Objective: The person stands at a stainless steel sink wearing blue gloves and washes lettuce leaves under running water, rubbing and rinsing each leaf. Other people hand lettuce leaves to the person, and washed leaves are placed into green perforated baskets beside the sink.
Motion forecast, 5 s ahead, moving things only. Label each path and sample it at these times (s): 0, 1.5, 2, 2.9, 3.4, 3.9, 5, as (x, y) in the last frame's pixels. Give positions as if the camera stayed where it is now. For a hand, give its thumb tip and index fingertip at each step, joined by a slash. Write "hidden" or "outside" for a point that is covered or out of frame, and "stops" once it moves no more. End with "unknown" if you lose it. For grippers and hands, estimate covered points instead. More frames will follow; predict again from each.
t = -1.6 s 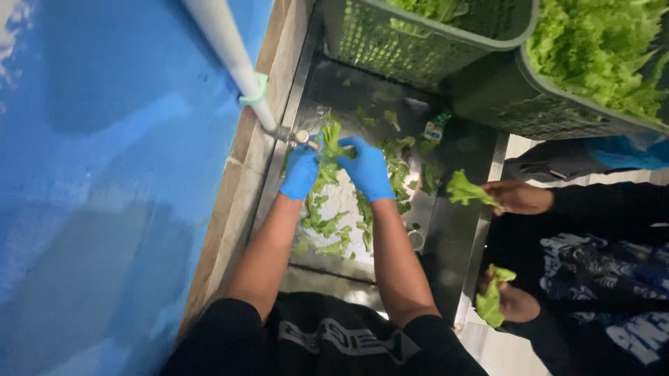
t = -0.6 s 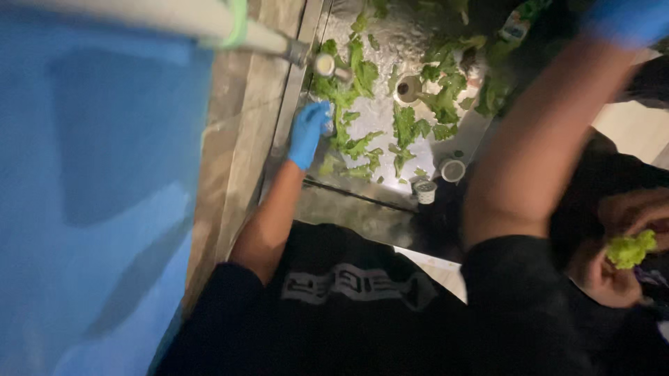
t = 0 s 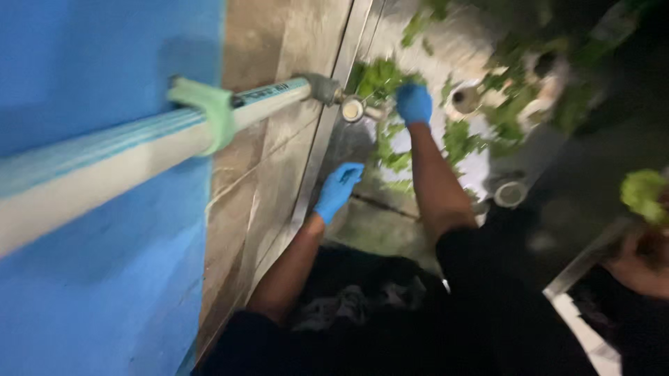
green lettuce leaf: (389, 79) (386, 99) (378, 97) (403, 93) (399, 100) (383, 48) hidden
left hand: (364, 166)/(367, 159) (387, 97)/(393, 103) (387, 100)/(392, 100) (390, 73)/(395, 74) (383, 72)/(382, 84) (384, 47)/(383, 37) (368, 121)/(373, 123)
right hand: (394, 83)/(396, 80) (381, 114)/(390, 109) (397, 92)/(407, 79) (433, 72)/(462, 35) (408, 109)/(388, 99) (377, 83)/(378, 76) (487, 45)/(493, 47)

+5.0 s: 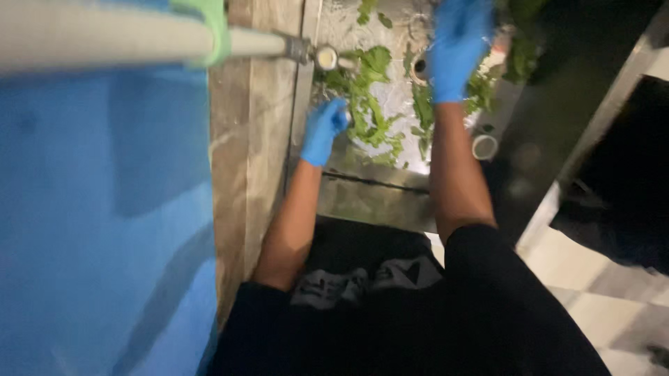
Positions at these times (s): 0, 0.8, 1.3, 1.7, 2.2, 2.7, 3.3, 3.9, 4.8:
green lettuce leaf: (370, 65) (376, 89) (353, 81) (348, 65) (341, 42) (352, 31) (359, 39) (324, 33) hidden
left hand: (339, 99)/(343, 100) (360, 120)/(361, 111) (357, 82)/(362, 82) (347, 64)/(344, 61) (333, 42)/(327, 31) (337, 31)/(340, 18) (356, 32)/(347, 36) (312, 27)/(307, 21) (342, 89)/(354, 81)
right hand: (434, 4)/(440, 7) (375, 108)/(380, 96) (359, 89)/(358, 75) (348, 57)/(349, 51) (344, 35)/(345, 8) (341, 29)/(351, 6) (367, 25)/(366, 10) (348, 40)/(328, 2) outside

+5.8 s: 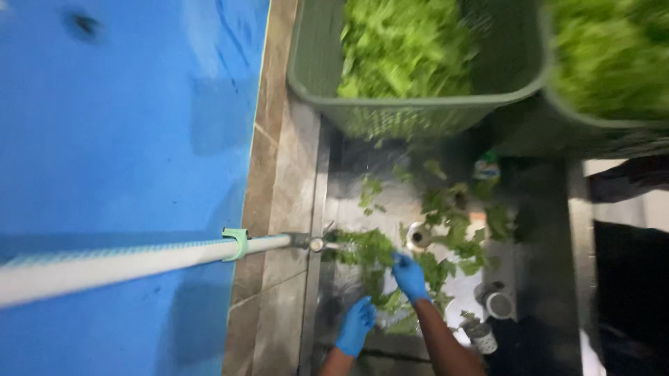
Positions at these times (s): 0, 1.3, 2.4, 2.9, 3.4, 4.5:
green lettuce leaf: (371, 249) (360, 246) (374, 239) (334, 228) (347, 238) (340, 193)
left hand: (363, 290)/(372, 284) (353, 236)/(344, 228) (355, 239)/(358, 233) (325, 233)/(338, 230) (337, 228)/(349, 229) (397, 326)/(403, 328)
right hand: (387, 258)/(386, 248) (364, 231)/(363, 224) (387, 248)/(392, 218) (357, 233)/(363, 214) (370, 242)/(375, 226) (336, 189)/(334, 188)

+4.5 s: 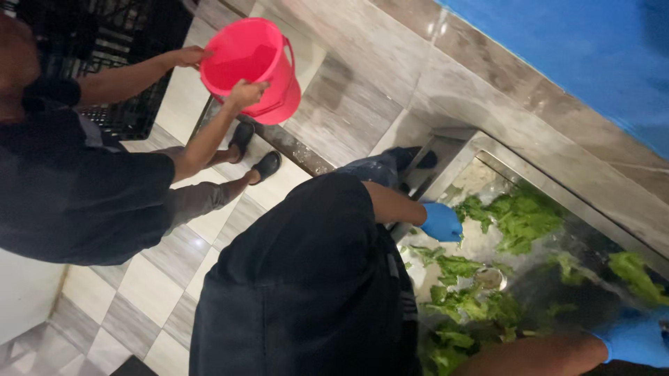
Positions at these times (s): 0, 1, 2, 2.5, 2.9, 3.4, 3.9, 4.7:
green lettuce leaf: hidden hidden (554, 237) (590, 282) (635, 292) (635, 288) (640, 287) (611, 308)
left hand: (463, 243)/(450, 237) (424, 207)/(416, 199) (441, 213)/(429, 202) (565, 270)/(562, 249) (615, 301)/(613, 297) (647, 289)/(617, 291) (642, 303)/(638, 298) (632, 297)/(631, 320)
right hand: (667, 298)/outside (576, 332)/(574, 326) (533, 211)/(545, 211) (609, 301)/(604, 298) (668, 319)/outside (610, 301)/(609, 291) (621, 305)/(609, 296) (587, 337)/(620, 342)

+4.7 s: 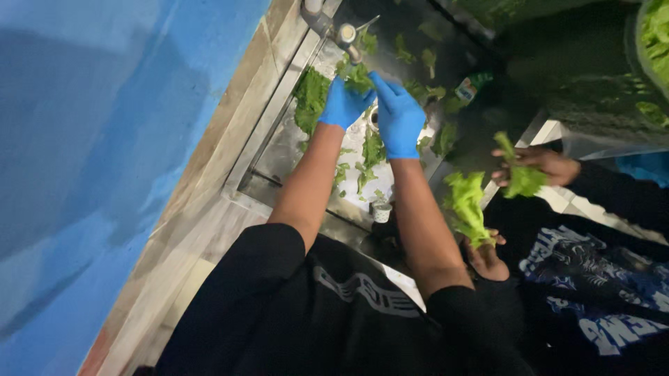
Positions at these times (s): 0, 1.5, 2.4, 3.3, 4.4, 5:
green lettuce leaf: hidden hidden (349, 106) (347, 77) (357, 95) (423, 37)
left hand: (347, 55)/(368, 52) (302, 160)/(312, 159) (349, 79)/(357, 79) (346, 61)/(343, 60) (348, 71)/(346, 72) (336, 68)/(338, 69)
right hand: (383, 97)/(379, 78) (367, 76)/(367, 74) (367, 87)/(347, 86) (367, 55)/(365, 48) (374, 89)/(376, 82) (446, 40)/(451, 32)

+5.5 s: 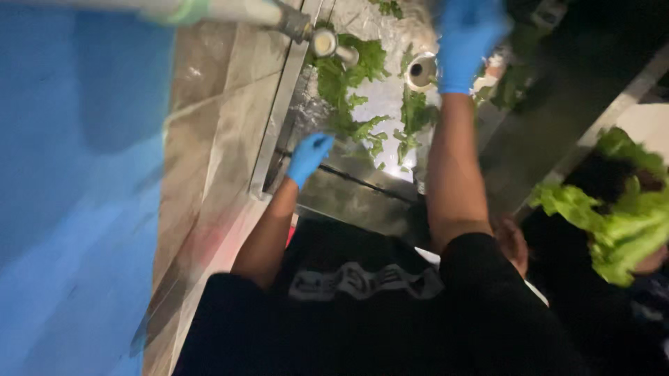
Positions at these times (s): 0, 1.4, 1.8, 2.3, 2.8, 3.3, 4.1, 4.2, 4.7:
green lettuce leaf: hidden (365, 117) (358, 119) (333, 114) (350, 76) (346, 49) (356, 69) (358, 68) (360, 57)
left hand: (333, 136)/(333, 137) (353, 91)/(372, 96) (345, 107)/(349, 89) (325, 86)/(329, 74) (349, 84)/(348, 53) (333, 41)/outside (342, 48)/(341, 32) (343, 47)/(342, 32) (346, 45)/(349, 20)
right hand: outside (377, 114)/(373, 97) (359, 139)/(381, 110) (337, 133)/(340, 120) (372, 76)/(363, 88) (362, 42)/(358, 44) (374, 73)/(374, 77) (379, 70)/(377, 76) (382, 56)/(382, 63)

